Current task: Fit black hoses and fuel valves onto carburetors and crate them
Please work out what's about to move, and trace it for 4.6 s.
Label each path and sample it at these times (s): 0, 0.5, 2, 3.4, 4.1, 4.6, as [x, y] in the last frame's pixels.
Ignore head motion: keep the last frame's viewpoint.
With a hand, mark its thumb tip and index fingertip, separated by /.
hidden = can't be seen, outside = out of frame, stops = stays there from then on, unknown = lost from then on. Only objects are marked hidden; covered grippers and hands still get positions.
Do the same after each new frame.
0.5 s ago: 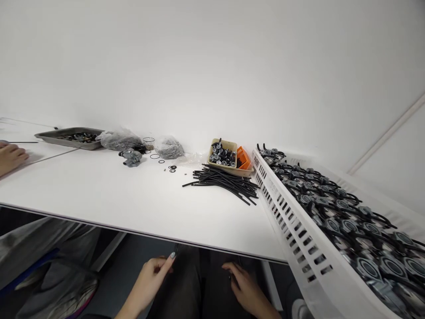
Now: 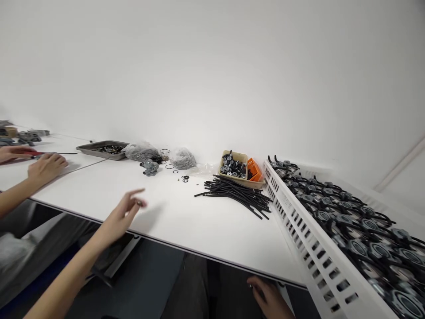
grey metal carburetor: [150, 167] [150, 168] [231, 223] stops
left hand: [141, 206]/[147, 195] [149, 173]/[142, 175] [238, 214]/[230, 213] [215, 186]/[214, 187] [218, 189]/[213, 198] [213, 193]/[215, 187]
right hand: [255, 288]/[248, 283] [256, 283]/[249, 280] [259, 289]/[250, 285] [271, 210]/[267, 226] [238, 190]/[238, 202] [237, 192]/[236, 203]

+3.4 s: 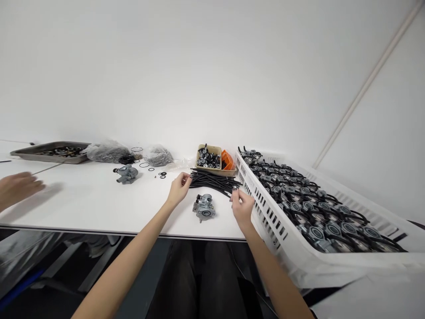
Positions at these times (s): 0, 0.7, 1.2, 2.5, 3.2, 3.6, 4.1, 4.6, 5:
small silver and black fuel valve: hidden hidden hidden hidden hidden hidden [210, 157] [216, 175] [218, 180]
left hand: [191, 178]/[190, 180] [195, 181]/[191, 189] [191, 185]/[191, 180] [191, 186]/[192, 179] [192, 187]/[192, 180] [192, 188]/[192, 180] [190, 187]/[193, 181] [190, 186]/[192, 182] [200, 186]/[209, 187]
right hand: [235, 190]/[233, 203] [213, 179]/[213, 189] [212, 181]/[212, 191] [212, 181]/[212, 191] [212, 180]/[212, 190] [210, 162]/[210, 160] [210, 158]/[208, 156] [219, 174]/[219, 171] [219, 173]/[220, 177]

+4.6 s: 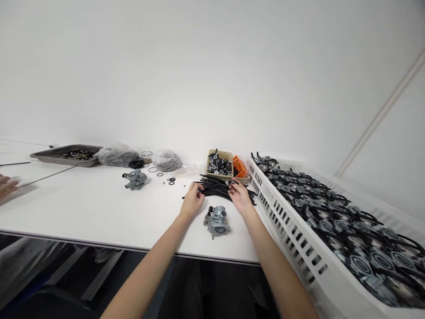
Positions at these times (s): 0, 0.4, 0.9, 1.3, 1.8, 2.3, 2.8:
grey metal carburetor: [216, 222] [216, 220] [217, 217] [213, 211] stops
small silver and black fuel valve: [230, 183] [232, 189] [231, 189] [226, 190] [221, 194] stops
left hand: [201, 195]/[203, 190] [213, 195]/[222, 197] [219, 196]/[223, 205] [212, 189]/[218, 200] [213, 187]/[217, 199] stops
right hand: [232, 182]/[233, 179] [233, 181]/[234, 185] [234, 180]/[231, 184] [228, 185]/[226, 184] [222, 191]/[218, 190] stops

